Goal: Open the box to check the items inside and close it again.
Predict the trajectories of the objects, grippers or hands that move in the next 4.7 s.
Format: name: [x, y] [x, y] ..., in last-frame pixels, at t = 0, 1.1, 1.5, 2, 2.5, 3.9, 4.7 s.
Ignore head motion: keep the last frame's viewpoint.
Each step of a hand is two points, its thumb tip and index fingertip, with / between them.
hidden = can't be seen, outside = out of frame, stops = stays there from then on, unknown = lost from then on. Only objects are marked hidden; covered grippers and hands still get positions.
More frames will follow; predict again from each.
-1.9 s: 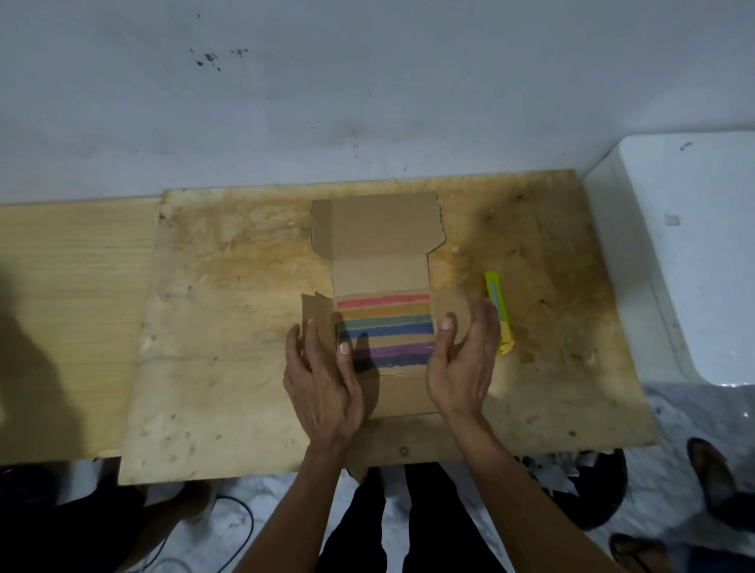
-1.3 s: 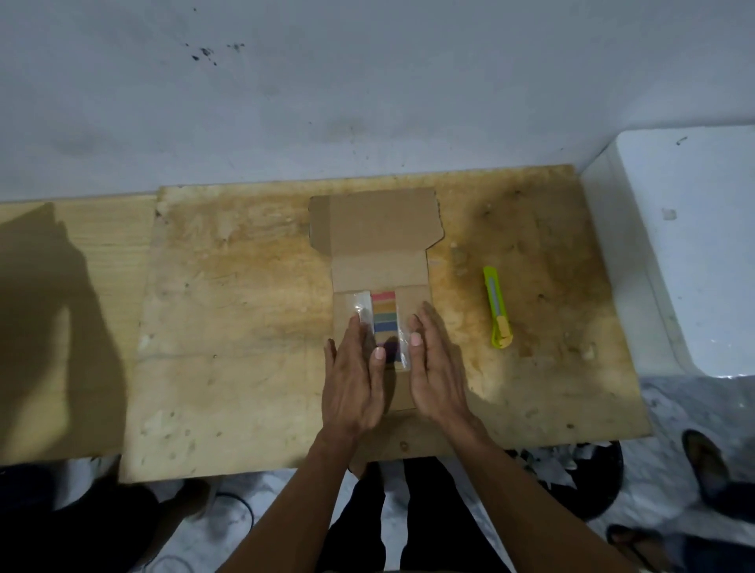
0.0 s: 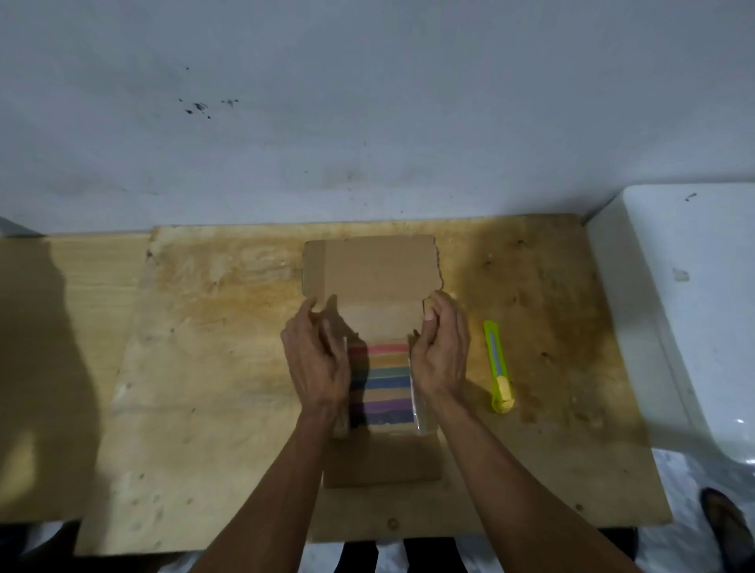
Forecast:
brown cardboard box: [377, 360] [378, 349] [381, 371] [373, 414] [371, 447] [365, 459] [366, 430]
left hand: [326, 321]/[314, 299] [304, 280]/[284, 268] [268, 287]/[306, 297] [284, 320]/[319, 330] [290, 350]/[320, 362] [316, 427]/[315, 386] [330, 393]/[318, 364]
right hand: [432, 314]/[433, 294] [453, 272]/[445, 268] [466, 275]/[427, 283] [453, 313]/[426, 314] [456, 335]/[431, 342] [408, 415]/[432, 379] [397, 389]/[429, 359]

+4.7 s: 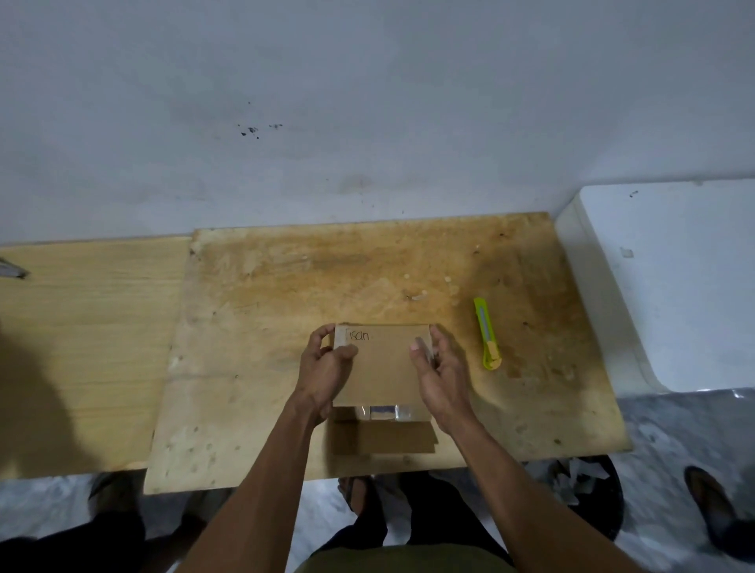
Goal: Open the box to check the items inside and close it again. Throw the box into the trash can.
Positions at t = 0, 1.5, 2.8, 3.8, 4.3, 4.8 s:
brown cardboard box: [383, 378] [378, 406] [379, 378] [379, 374] [425, 395] [593, 499]
left hand: [353, 351]/[342, 330] [354, 392]/[348, 364] [359, 370]/[339, 340] [363, 358]/[338, 323] [424, 387]/[396, 344] [587, 490]/[571, 417]
right hand: [408, 340]/[431, 322] [402, 389]/[420, 361] [412, 355]/[425, 334] [408, 355]/[429, 324] [455, 387]/[492, 353] [636, 510]/[688, 495]

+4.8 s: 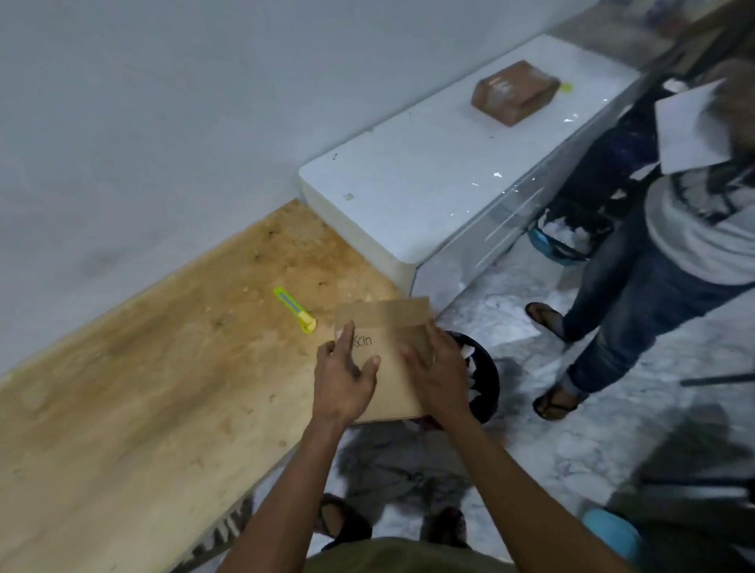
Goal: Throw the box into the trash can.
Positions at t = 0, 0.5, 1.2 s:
brown cardboard box: [385, 359] [498, 399] [465, 375]
left hand: [376, 356]/[346, 320] [495, 397]/[466, 361] [465, 370]/[444, 353]
right hand: [404, 345]/[429, 315] [529, 388]/[543, 366] [484, 372]/[495, 363]

